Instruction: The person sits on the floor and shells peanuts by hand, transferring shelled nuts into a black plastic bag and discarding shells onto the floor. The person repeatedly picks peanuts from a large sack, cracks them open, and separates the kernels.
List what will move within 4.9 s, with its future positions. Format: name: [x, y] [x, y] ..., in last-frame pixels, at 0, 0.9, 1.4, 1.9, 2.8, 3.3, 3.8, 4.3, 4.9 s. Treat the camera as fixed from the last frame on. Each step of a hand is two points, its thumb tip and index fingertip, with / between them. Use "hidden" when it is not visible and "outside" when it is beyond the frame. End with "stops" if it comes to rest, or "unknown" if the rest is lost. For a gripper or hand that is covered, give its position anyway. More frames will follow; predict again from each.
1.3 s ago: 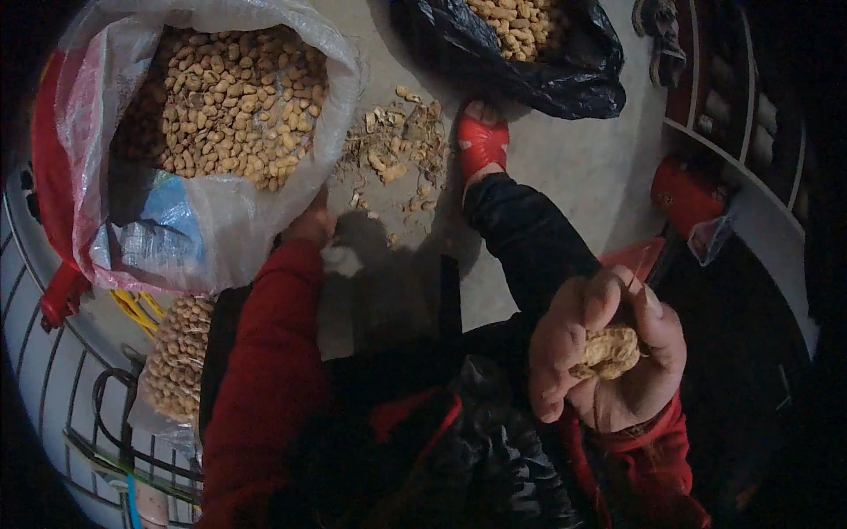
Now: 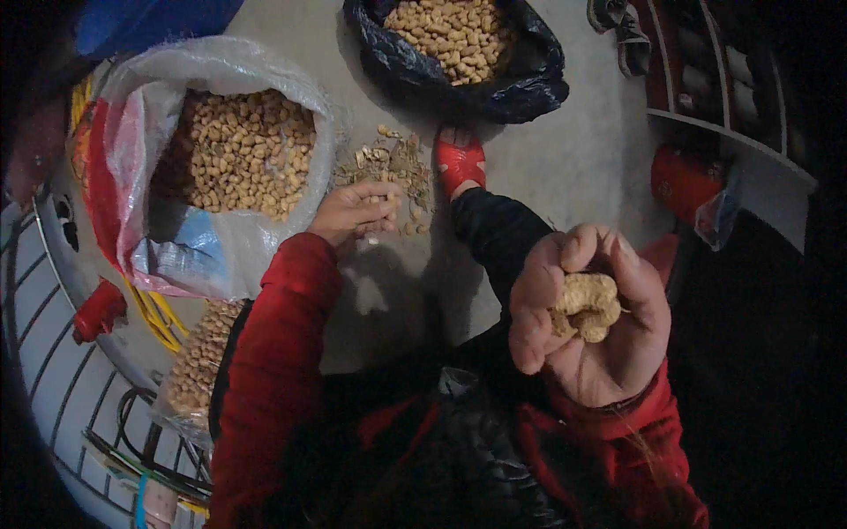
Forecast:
handful of peanuts: [585, 305] [531, 273] [422, 249] [340, 273] [301, 264] [313, 298] [350, 189] [337, 207] [217, 237]
left hand: [390, 204]/[395, 193] outside [383, 300]/[316, 207] [261, 315]/[228, 258] [338, 308]/[290, 259] [336, 302]/[301, 265] unknown
right hand: [626, 229]/[566, 253] [565, 196]/[497, 203] [498, 135]/[352, 132] [358, 166]/[240, 196] [297, 147]/[205, 166] [344, 120]/[215, 155] [392, 113]/[297, 131] [388, 115]/[261, 130] [341, 121]/[231, 149]

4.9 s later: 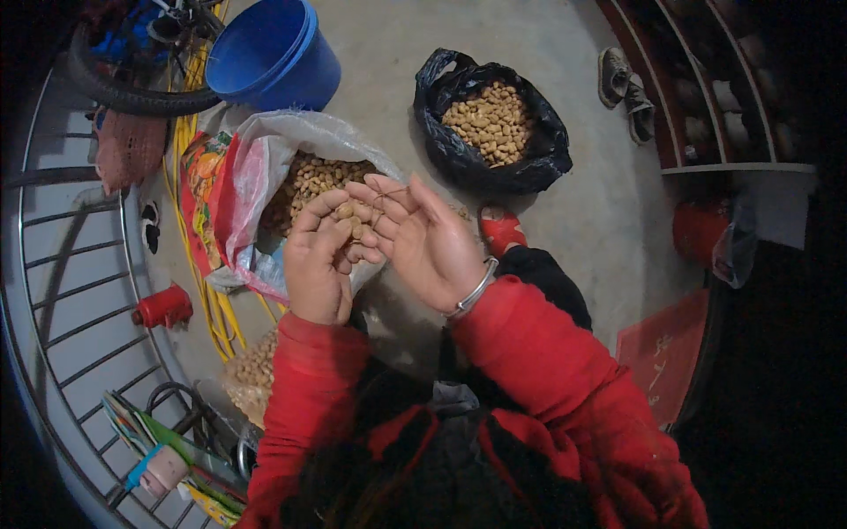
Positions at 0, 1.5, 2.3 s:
handful of peanuts: [355, 218] [396, 177] hidden
left hand: [343, 221]/[344, 193] [413, 179]/[401, 158] [306, 208]/[288, 201]
right hand: [419, 175]/[368, 181] [445, 220]/[438, 208] [443, 252]/[437, 246]

